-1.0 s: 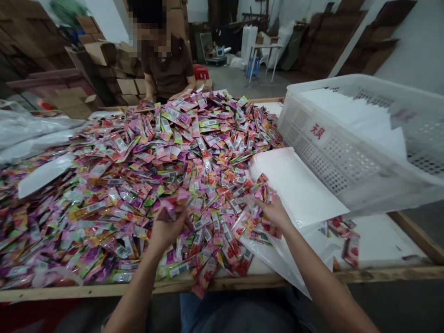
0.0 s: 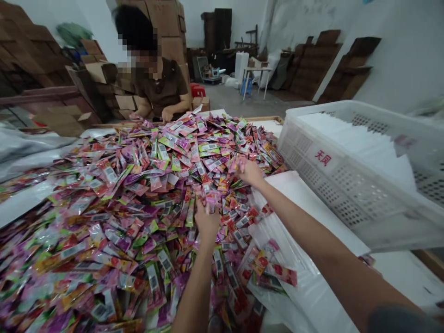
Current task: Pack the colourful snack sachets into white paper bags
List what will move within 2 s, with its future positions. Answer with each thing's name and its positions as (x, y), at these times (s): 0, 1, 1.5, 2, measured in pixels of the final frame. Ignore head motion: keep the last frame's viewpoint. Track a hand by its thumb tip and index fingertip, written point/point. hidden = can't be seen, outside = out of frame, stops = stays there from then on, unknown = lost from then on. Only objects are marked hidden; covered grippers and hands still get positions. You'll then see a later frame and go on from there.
bunch of colourful snack sachets: (238, 166) (324, 238) (314, 238) (327, 323)
left hand: (215, 207)/(201, 198) (219, 212)/(208, 203) (227, 216)/(220, 213) (307, 307)/(293, 260)
right hand: (236, 174)/(238, 166) (311, 246)/(311, 243) (296, 249)/(293, 226) outside/(308, 325)

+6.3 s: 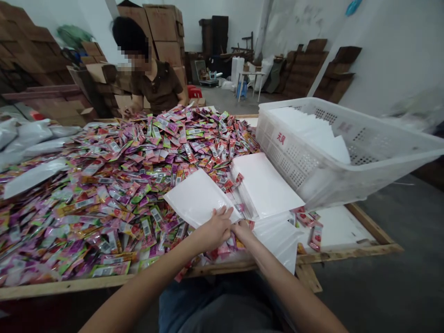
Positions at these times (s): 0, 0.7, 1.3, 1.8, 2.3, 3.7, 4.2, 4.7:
bunch of colourful snack sachets: (228, 244) (217, 244) (217, 231) (215, 223) (220, 225) hidden hidden hidden
white paper bag: (200, 199) (196, 201) (205, 198) (214, 198) (213, 197) (220, 220) (219, 237) (214, 240)
left hand: (228, 230)/(229, 235) (223, 222)/(224, 229) (203, 231)/(205, 226) (214, 236)/(217, 242) (219, 232)/(223, 238) (217, 254)/(220, 271) (224, 281)/(228, 291) (221, 272)/(217, 262)
right hand: (224, 226)/(222, 225) (218, 242)/(220, 230) (218, 223)/(219, 220) (214, 212)/(219, 213) (213, 209)/(213, 207) (207, 240)/(208, 247) unknown

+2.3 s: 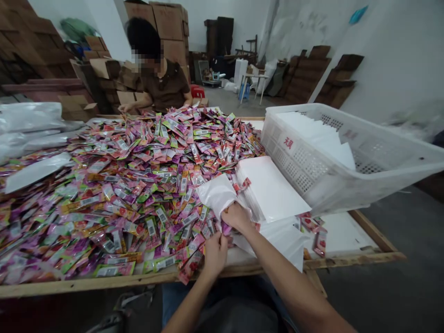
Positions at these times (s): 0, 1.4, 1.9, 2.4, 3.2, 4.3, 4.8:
white paper bag: (219, 199) (228, 223) (227, 240) (221, 242) (217, 263) (221, 249) (183, 245)
left hand: (226, 235)/(230, 241) (227, 258)/(229, 275) (234, 285)/(237, 295) (229, 276)/(224, 265) (197, 296)/(193, 309) (209, 267)/(205, 261) (157, 288)/(175, 249)
right hand: (219, 212)/(219, 209) (216, 243)/(215, 250) unknown

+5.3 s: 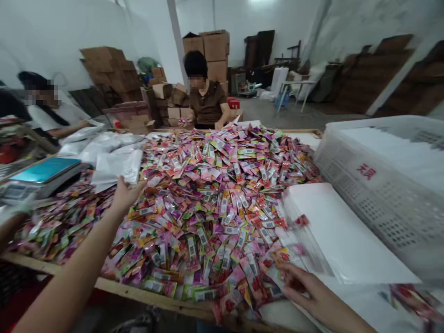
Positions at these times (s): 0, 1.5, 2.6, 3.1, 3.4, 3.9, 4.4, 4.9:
bunch of colourful snack sachets: hidden (256, 211) (270, 206) (271, 212) (296, 248) (285, 242) (301, 251) (262, 289)
handful of purple snack sachets: hidden hidden (217, 218) (231, 228) (229, 228) (241, 225) (206, 241) (226, 263)
left hand: (146, 177)/(130, 174) (223, 242)/(228, 236) (224, 224)/(223, 223) (238, 233)/(233, 233) (242, 240)/(233, 242) (249, 236)/(241, 236) (224, 251)/(215, 252) (232, 270)/(227, 267)
right hand: (283, 286)/(274, 268) (254, 221)/(251, 221) (267, 214)/(267, 206) (269, 220)/(268, 216) (296, 254)/(289, 249) (291, 249)/(284, 248) (292, 266)/(291, 254) (254, 300)/(256, 296)

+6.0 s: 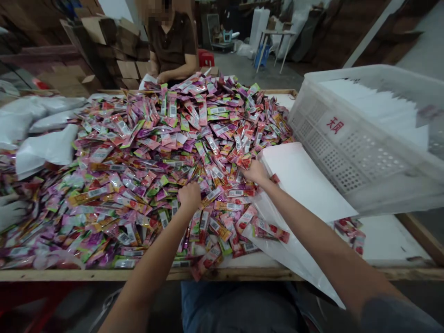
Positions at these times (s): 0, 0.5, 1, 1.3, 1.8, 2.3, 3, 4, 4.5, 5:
bunch of colourful snack sachets: (244, 163) (249, 176) (239, 188) (278, 208) (260, 227) (240, 182) (221, 185) (207, 176) (240, 205) (312, 286)
handful of purple snack sachets: (190, 186) (206, 187) (208, 194) (177, 230) (209, 256) (165, 237) (192, 223) (169, 213) (170, 221) hidden
left hand: (197, 191)/(196, 189) (212, 196)/(207, 181) (208, 199)/(207, 192) (195, 237)/(189, 225) (206, 266)/(203, 256) (184, 233)/(175, 227) (192, 235)/(186, 219) (177, 218)/(167, 214) (185, 237)/(182, 221) (293, 281)/(291, 234)
right hand: (240, 170)/(243, 168) (243, 184)/(243, 182) (240, 194)/(241, 186) (269, 218)/(269, 215) (264, 233)/(268, 229) (227, 188)/(233, 189) (223, 196)/(227, 191) (201, 186)/(206, 181) (219, 221)/(218, 197) (317, 319)/(291, 272)

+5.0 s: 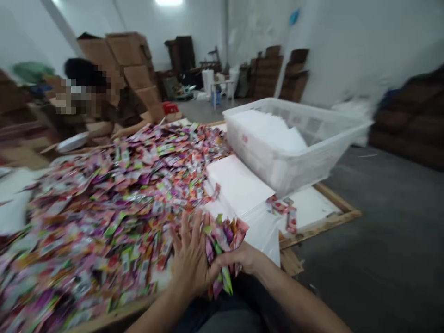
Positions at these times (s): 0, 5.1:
bunch of colourful snack sachets: (223, 248) (229, 221)
white paper bag: (239, 183) (178, 229)
left hand: (218, 253)/(209, 217) (202, 234)/(205, 232)
right hand: (216, 264)/(208, 243) (214, 235)/(218, 226)

